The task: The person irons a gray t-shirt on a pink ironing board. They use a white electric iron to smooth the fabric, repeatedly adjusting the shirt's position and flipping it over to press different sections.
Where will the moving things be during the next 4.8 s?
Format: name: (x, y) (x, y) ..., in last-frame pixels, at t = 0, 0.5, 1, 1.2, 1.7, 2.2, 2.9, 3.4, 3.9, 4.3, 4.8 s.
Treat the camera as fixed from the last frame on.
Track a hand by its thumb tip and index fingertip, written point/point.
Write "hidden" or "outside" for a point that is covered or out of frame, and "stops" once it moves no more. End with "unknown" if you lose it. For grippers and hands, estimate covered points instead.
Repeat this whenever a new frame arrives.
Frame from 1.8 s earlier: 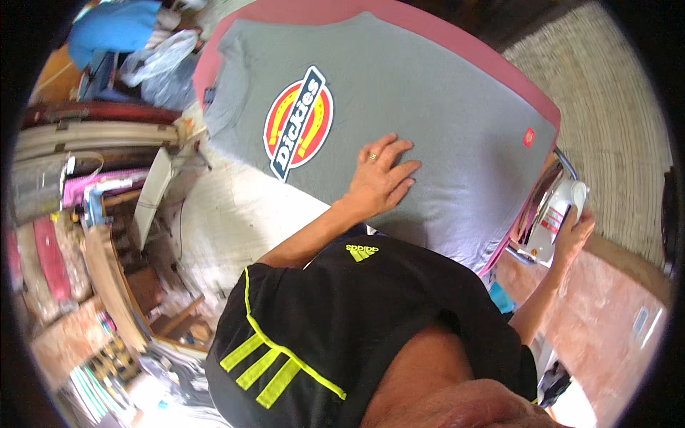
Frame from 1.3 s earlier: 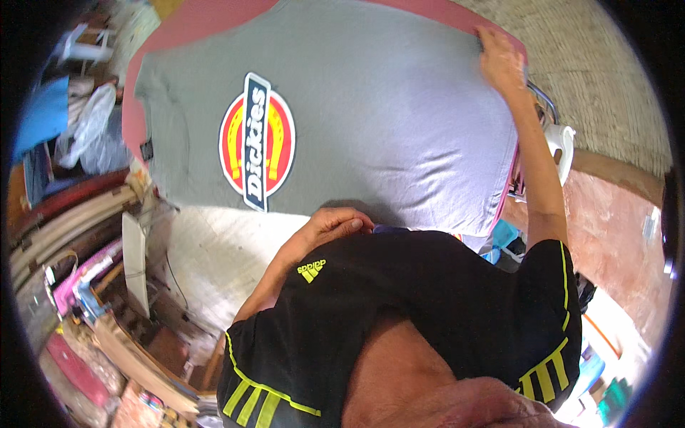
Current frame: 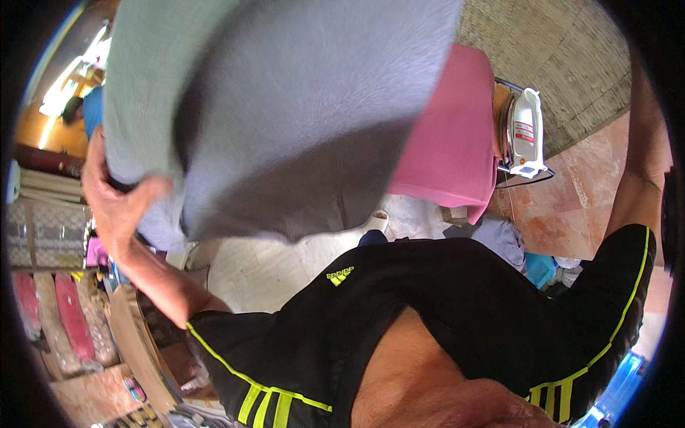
gray sleeveless Dickies t-shirt: (278, 118) (364, 34) (372, 46) (370, 138) (372, 169) (380, 137) (378, 138) (379, 130) (373, 122) (371, 133) (361, 126)

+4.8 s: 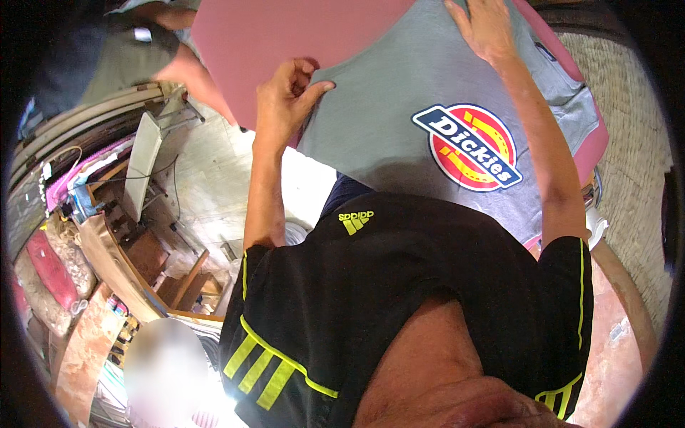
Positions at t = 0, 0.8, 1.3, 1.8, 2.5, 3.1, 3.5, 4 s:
gray sleeveless Dickies t-shirt: (449, 123) (449, 116) (442, 121) (450, 126) (473, 128) stops
white electric iron: (594, 227) (594, 227) (594, 227) (594, 227) (594, 227) (585, 274) (566, 258) (606, 176)
left hand: (331, 85)/(315, 72) (317, 147)/(301, 142) (306, 150)/(289, 147) (365, 122)/(354, 86) (541, 165)/(564, 133) (544, 149)/(560, 129) (572, 113)/(589, 87) (587, 95)/(581, 85)
right hand: (450, 7)/outside (322, 78)/(327, 71) (324, 76)/(329, 64) (479, 100)/(485, 93) (565, 243)/(584, 251) (579, 246)/(577, 239) (539, 234)/(549, 234) (593, 153)/(612, 161)

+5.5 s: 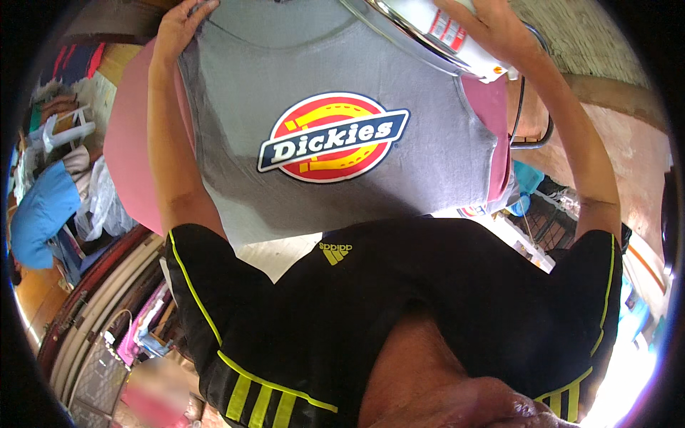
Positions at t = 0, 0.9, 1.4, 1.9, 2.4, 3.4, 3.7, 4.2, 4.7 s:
white electric iron: (441, 32) (381, 57) (325, 43) (255, 57) (245, 55) (250, 35) (248, 38) (259, 31) (246, 29)
left hand: (213, 6)/(204, 10) outside/(202, 7) outside/(204, 9) outside/(215, 5) outside/(216, 2) (196, 16)/(194, 17) (196, 16)/(196, 16) (190, 25)/(191, 22) (166, 59)/(166, 56)
right hand: (442, 7)/outside (363, 28)/(363, 2) (325, 27)/(334, 4) (240, 48)/(256, 20) (238, 46)/(250, 22) outside outside (212, 2)/(235, 2) (193, 18)/(212, 3)

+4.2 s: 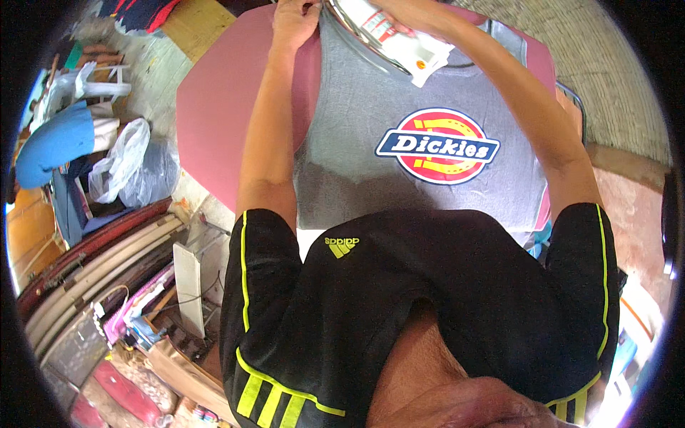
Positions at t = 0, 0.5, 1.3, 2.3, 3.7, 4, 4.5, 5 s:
gray sleeveless Dickies t-shirt: (423, 139) (427, 138) (432, 134) (440, 123) (429, 131) stops
white electric iron: (391, 39) (395, 32) (341, 121) (324, 235) (391, 219) (403, 229) (444, 231) (526, 104)
left hand: (315, 5)/(314, 4) (288, 26)/(285, 23) (284, 160)/(280, 161) (294, 221)/(292, 207) (314, 164)/(303, 137) (313, 167)/(303, 137) (323, 155)/(307, 126) (371, 62)/(353, 37)
right hand: outside/(373, 4) outside (336, 100)/(329, 82) (314, 245)/(304, 220) (396, 229)/(407, 203) (412, 237)/(422, 219) (455, 234)/(465, 220) (542, 99)/(542, 76)

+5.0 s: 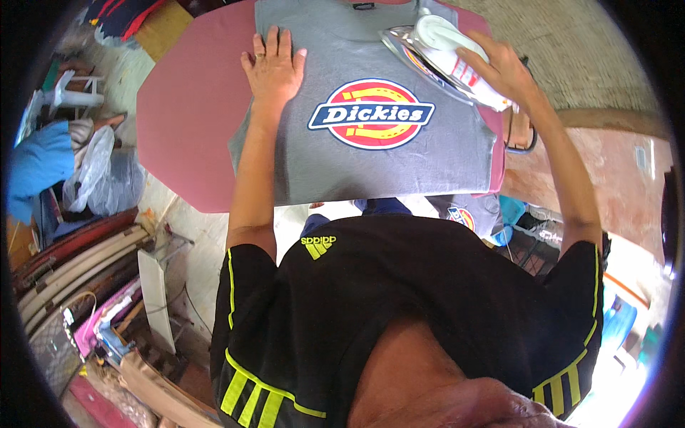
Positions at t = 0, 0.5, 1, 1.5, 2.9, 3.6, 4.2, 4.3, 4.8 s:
white electric iron: (447, 62) (379, 51) (374, 52) (376, 43) (307, 21) (468, 65) (446, 56) (438, 55) (424, 53)
left hand: (302, 52)/(286, 33) (281, 57)/(272, 36) (290, 64)/(283, 42) (294, 50)/(289, 31) (253, 23)/(251, 7) (370, 62)/(355, 32) (363, 54)/(348, 28) (361, 52)/(343, 26) (357, 50)/(337, 23)
right hand: (460, 52)/(462, 35) (380, 38)/(384, 27) (379, 50)/(383, 32) (383, 40)/(388, 27) outside/(296, 2) (471, 48)/(471, 51) (451, 48)/(452, 42) (443, 48)/(445, 42) (425, 50)/(429, 36)

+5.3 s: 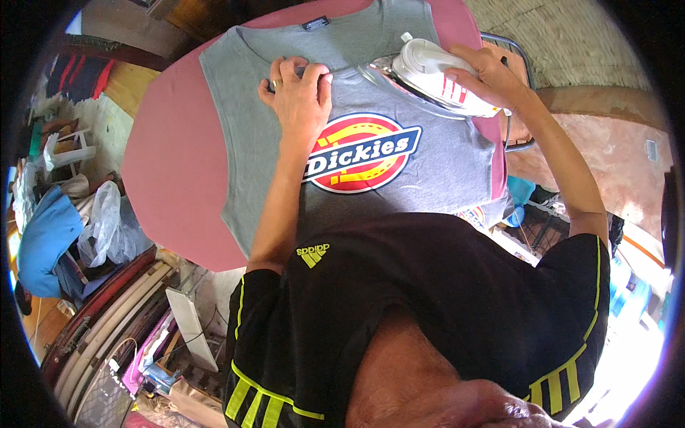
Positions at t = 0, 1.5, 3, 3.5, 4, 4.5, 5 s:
gray sleeveless Dickies t-shirt: (353, 134) (358, 138) (357, 148) (349, 136) (325, 140) (317, 141) (334, 138)
white electric iron: (437, 80) (418, 39) (368, 66) (417, 40) (374, 28) (360, 27) (340, 33)
left hand: (329, 79)/(323, 70) (326, 79)/(319, 74) (264, 75)/(240, 59) (310, 45)/(312, 32) (227, 34)/(217, 31) (229, 33)/(223, 36) (227, 36)/(221, 39)
right hand: (442, 73)/(438, 55) outside (364, 57)/(367, 45) (418, 19)/(416, 6) (368, 8)/(370, 1) (348, 1)/outside (304, 8)/(319, 2)

